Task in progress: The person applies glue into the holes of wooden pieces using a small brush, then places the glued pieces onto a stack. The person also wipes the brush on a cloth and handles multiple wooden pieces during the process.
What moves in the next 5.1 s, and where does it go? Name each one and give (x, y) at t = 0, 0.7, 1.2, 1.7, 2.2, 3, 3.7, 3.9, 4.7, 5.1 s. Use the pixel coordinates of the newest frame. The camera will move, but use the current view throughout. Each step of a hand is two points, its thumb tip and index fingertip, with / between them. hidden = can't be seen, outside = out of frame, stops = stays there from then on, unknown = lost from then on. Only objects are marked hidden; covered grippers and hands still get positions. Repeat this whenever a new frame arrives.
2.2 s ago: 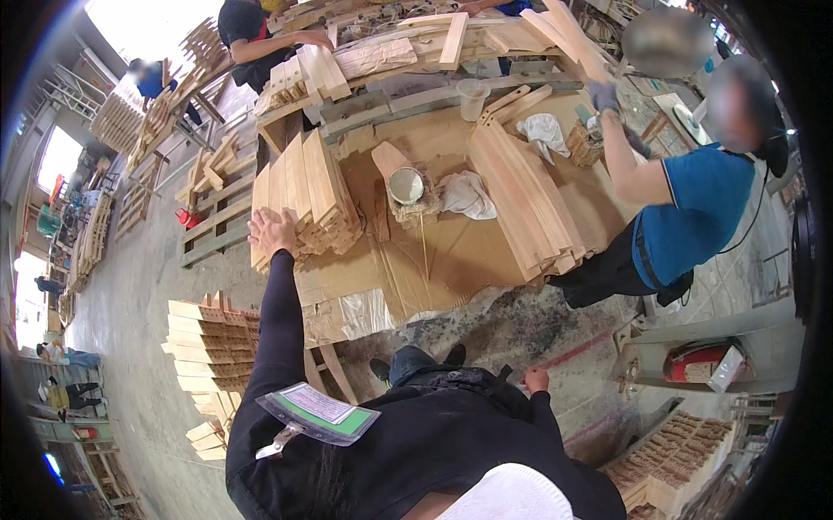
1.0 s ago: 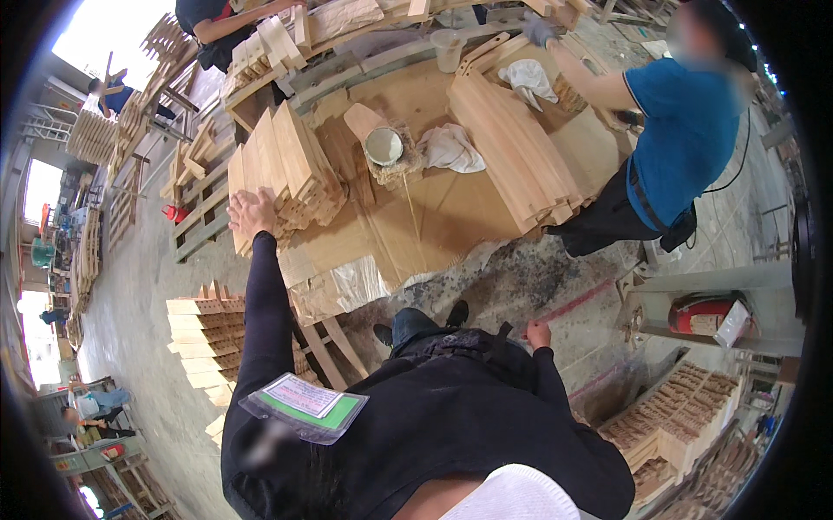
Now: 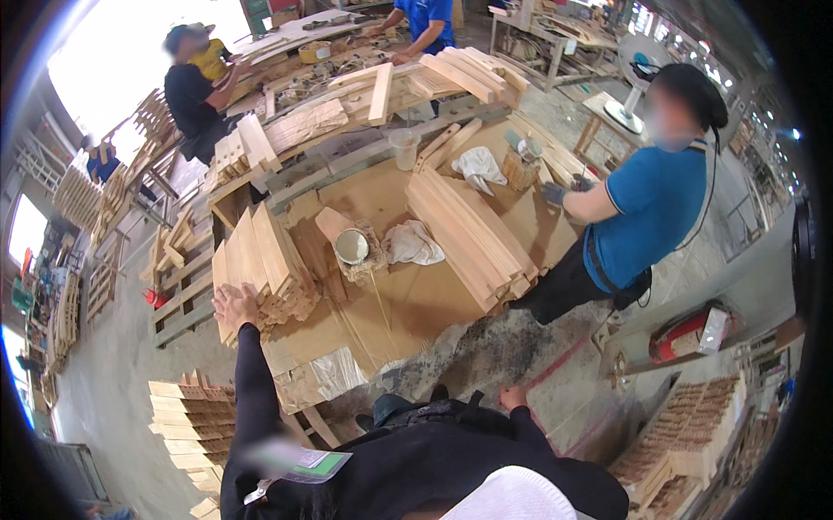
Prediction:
left hand: (242, 286)/(219, 286) (249, 284)/(224, 286) (248, 284)/(225, 286) (244, 290)/(224, 289) (342, 418)/(334, 408) (328, 394)/(333, 398) (329, 400)/(329, 402) (339, 404)/(338, 403) (349, 418)/(348, 413) (370, 387)/(364, 379)
right hand: (502, 388)/(501, 399) (506, 376)/(512, 378) (509, 381)/(512, 386) (507, 391)/(508, 395) (465, 391)/(466, 390) (433, 445)/(432, 447) (436, 431)/(435, 437) (443, 444)/(440, 448) (455, 388)/(456, 396) (454, 273)/(459, 252)

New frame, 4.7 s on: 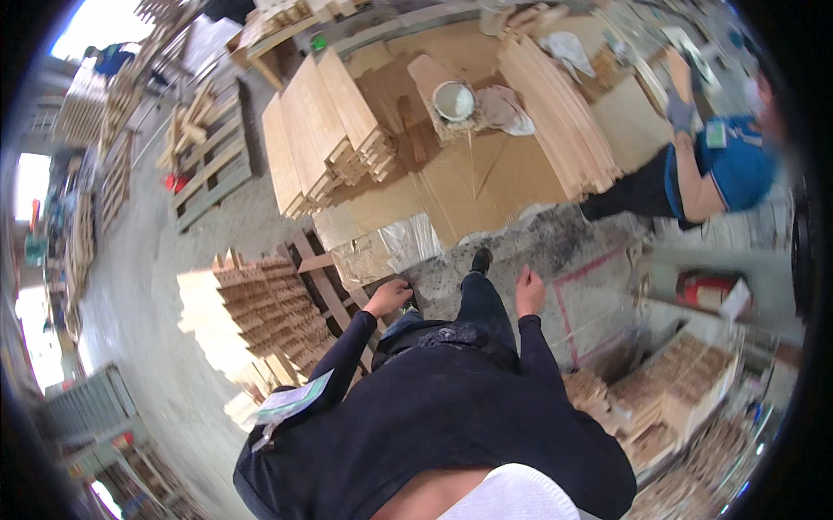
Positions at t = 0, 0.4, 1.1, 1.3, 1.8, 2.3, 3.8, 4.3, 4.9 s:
pair of wooden pieces with drilled ends: (549, 117) (549, 117) (549, 117) (549, 110) (525, 126) (535, 116) (540, 110) (540, 114) (555, 202)
left hand: (412, 291)/(407, 285) (446, 259)/(436, 249) (417, 254)/(403, 242) (424, 257)/(411, 244) (422, 265)/(408, 253) (413, 277)/(399, 268) (420, 267)/(407, 256) (425, 260)/(413, 248) (523, 232)/(527, 218)
right hand: (525, 270)/(521, 277) (551, 152)/(560, 132) (556, 147)/(571, 117) (558, 145)/(570, 117) (546, 150)/(547, 127) (556, 150)/(562, 132) (558, 150)/(575, 137) (562, 150)/(574, 140) (543, 283)/(568, 278)

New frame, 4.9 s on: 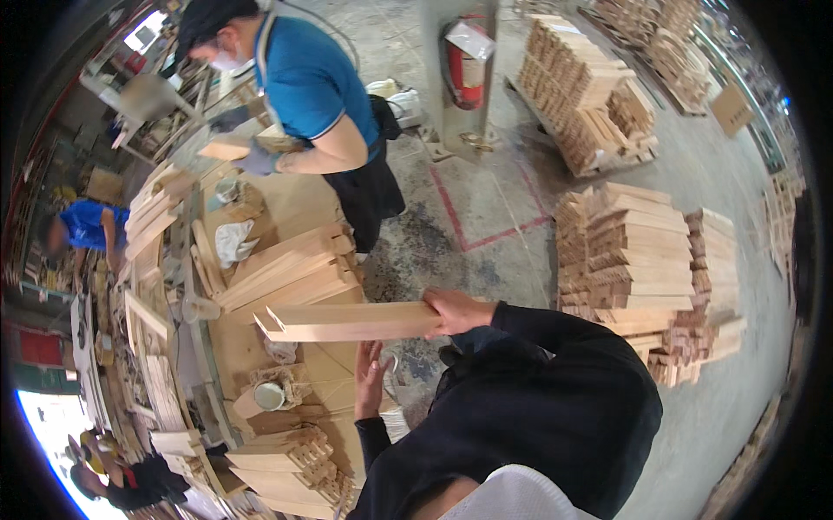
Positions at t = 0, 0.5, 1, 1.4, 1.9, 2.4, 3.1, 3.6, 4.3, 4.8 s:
pair of wooden pieces with drilled ends: (351, 322) (395, 275) (491, 141) (503, 109) (532, 71) (552, 49) (554, 33) (566, 32) (544, 2) outside
left hand: (374, 363)/(369, 342) (413, 276)/(402, 260) (541, 142)/(519, 127) (539, 113)/(521, 97) (556, 58)/(545, 51) (566, 29)/(554, 25) (564, 18)/(555, 14) (572, 16)/(564, 12) outside outside
right hand: (427, 337)/(427, 305) (485, 288)/(478, 258) (532, 172)/(520, 156) (533, 127)/(522, 112) (538, 88)/(531, 79) (551, 66)/(543, 60) (551, 47)/(541, 40) (556, 46)/(552, 43) (545, 26)/(547, 26) outside

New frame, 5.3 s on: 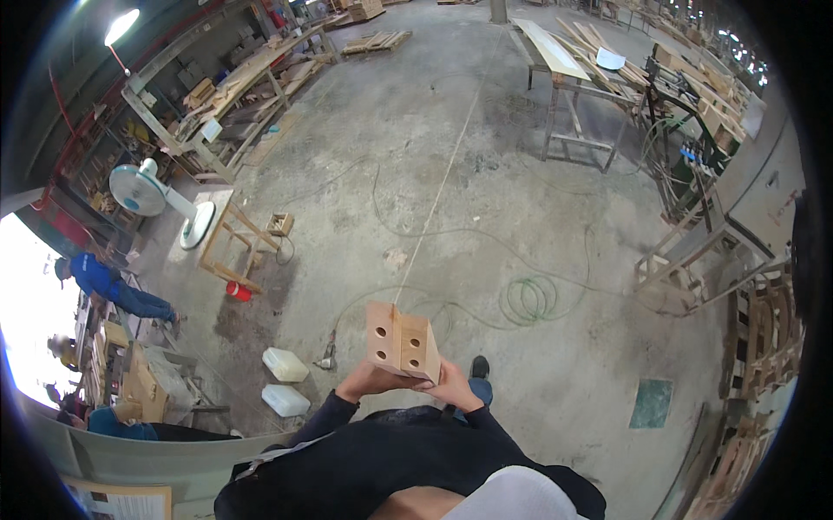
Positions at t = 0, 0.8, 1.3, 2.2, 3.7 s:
pair of wooden pieces with drilled ends: (404, 346) (387, 321) (338, 410) (315, 519) outside
left hand: (423, 391)/(422, 360) (429, 333)/(401, 309) (354, 413)/(329, 399) (323, 483)/(307, 483) outside
right hand: (416, 387)/(424, 355) (419, 345)/(396, 317) (367, 412)/(339, 394) (341, 480)/(309, 489) outside

